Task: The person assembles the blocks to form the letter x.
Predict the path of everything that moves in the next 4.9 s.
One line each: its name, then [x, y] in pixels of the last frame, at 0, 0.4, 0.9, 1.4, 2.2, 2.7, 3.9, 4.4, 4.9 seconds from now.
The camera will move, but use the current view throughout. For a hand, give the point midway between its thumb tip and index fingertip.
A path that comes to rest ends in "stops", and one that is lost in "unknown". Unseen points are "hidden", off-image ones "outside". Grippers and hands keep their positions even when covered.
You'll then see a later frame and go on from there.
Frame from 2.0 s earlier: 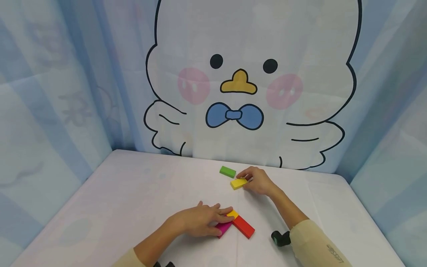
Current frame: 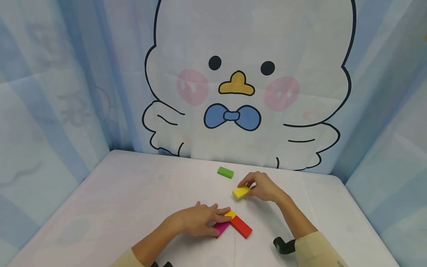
yellow rectangular block: [242, 193] [240, 199] [239, 204] stops
right hand: [243, 190] [241, 196] [241, 201] [240, 203] [239, 204] [239, 204] [245, 203] [244, 217] [239, 221]

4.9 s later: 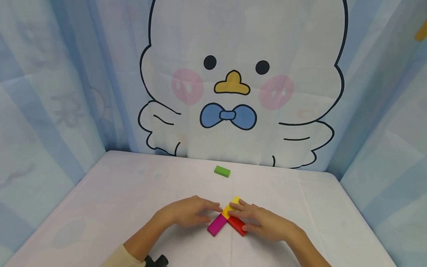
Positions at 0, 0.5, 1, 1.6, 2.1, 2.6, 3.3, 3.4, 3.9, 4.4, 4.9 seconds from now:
green rectangular block: [222, 171] [222, 171] [222, 171] [222, 171] [222, 171] [223, 171] [222, 171] [223, 171] [221, 174] [218, 178] [216, 184]
left hand: [218, 217] [215, 213] [212, 199] [215, 173] [220, 168] [224, 169] [225, 170] [225, 171] [224, 173] [221, 178] [219, 184]

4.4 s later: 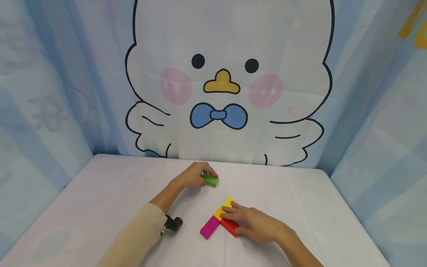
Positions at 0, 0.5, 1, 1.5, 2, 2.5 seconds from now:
green rectangular block: [210, 179] [208, 185] [208, 194] [207, 201] [208, 205] [209, 207]
left hand: [213, 179] [211, 185] [211, 193] [210, 201] [212, 205] [213, 207]

